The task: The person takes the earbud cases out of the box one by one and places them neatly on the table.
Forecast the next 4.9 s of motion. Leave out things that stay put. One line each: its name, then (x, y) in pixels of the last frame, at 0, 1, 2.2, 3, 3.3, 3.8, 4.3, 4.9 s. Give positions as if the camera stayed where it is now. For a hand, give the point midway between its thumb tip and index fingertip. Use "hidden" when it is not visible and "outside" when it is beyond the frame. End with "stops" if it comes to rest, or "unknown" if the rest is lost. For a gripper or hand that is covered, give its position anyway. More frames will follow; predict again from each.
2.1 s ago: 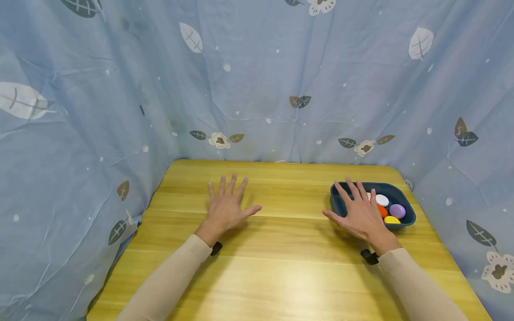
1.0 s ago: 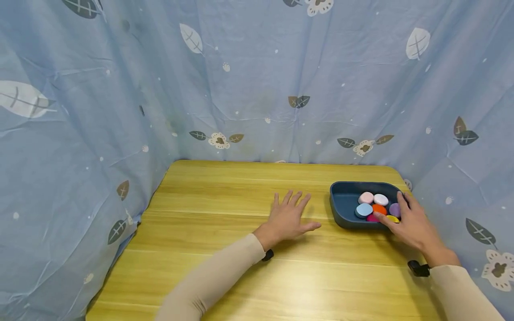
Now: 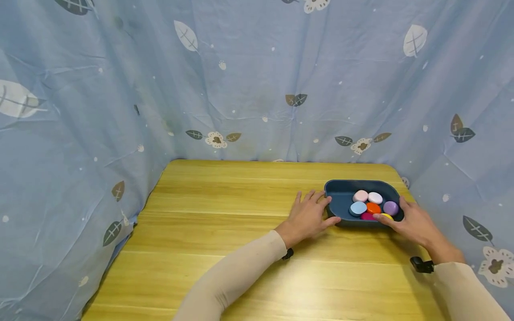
dark blue plastic box: (365, 202) (322, 200) (283, 202) stops
pale pink earbud case: (361, 196) (361, 196) (361, 196) (361, 196) (361, 196) (361, 196) (288, 196) (289, 196)
left hand: (334, 209) (290, 205) (249, 207) (262, 198) (276, 194) (291, 194) stops
right hand: (389, 207) (344, 206) (308, 208) (307, 204) stops

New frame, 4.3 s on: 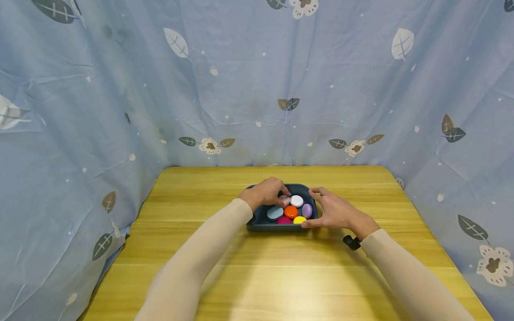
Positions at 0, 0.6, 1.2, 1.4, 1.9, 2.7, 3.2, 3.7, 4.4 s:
pale pink earbud case: (284, 201) (284, 200) (276, 190) (265, 186) (234, 185) (229, 202) stops
left hand: (286, 201) (287, 201) (278, 191) (266, 187) (236, 184) (231, 200) (231, 193) (254, 188) (278, 209)

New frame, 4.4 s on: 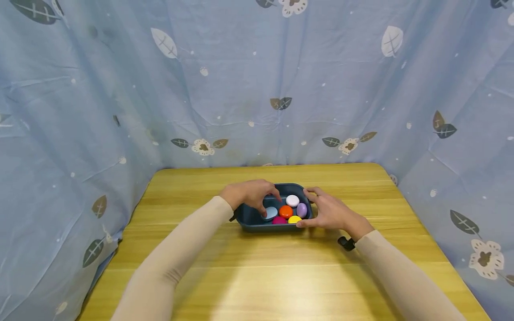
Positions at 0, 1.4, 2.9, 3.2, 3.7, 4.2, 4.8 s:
light blue earbud case: (270, 213) (266, 200) (206, 203) stops
left hand: (272, 209) (266, 203) (207, 205) (207, 205) (209, 198) (240, 188) (283, 195)

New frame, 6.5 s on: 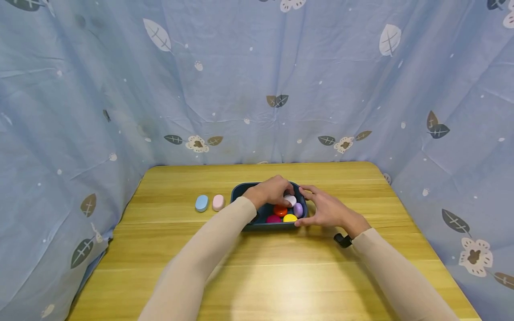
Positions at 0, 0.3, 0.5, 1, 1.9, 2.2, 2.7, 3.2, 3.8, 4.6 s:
white earbud case: (290, 201) (288, 196) (286, 193) (263, 187) (204, 189) (189, 195) (183, 203) stops
left hand: (290, 201) (290, 197) (287, 194) (264, 190) (204, 191) (190, 196) (184, 204) (185, 197) (225, 190) (279, 200)

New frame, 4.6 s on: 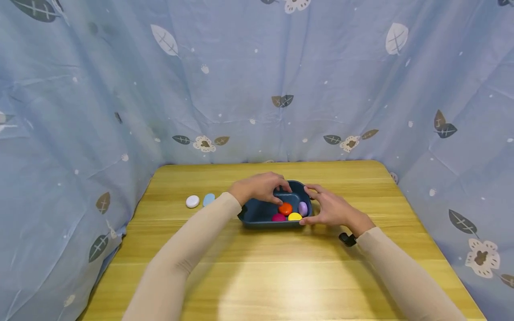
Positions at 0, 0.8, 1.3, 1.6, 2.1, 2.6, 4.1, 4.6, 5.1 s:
orange earbud case: (285, 209) (287, 208) (284, 202) (279, 198) (255, 191) (225, 199) (222, 220) stops
left hand: (284, 200) (289, 210) (287, 205) (281, 200) (257, 194) (227, 201) (224, 211) (262, 201) (296, 207)

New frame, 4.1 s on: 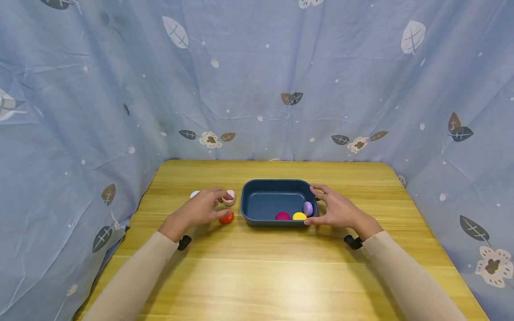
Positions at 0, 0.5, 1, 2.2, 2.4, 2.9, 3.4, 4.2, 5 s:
purple earbud case: (308, 208) (308, 208) (308, 208) (303, 209) (302, 207) (291, 198) (258, 194) (210, 210) (209, 215)
left hand: (229, 208) (268, 199) (302, 206) (303, 211) (303, 209) (292, 200) (258, 196) (210, 212) (208, 217)

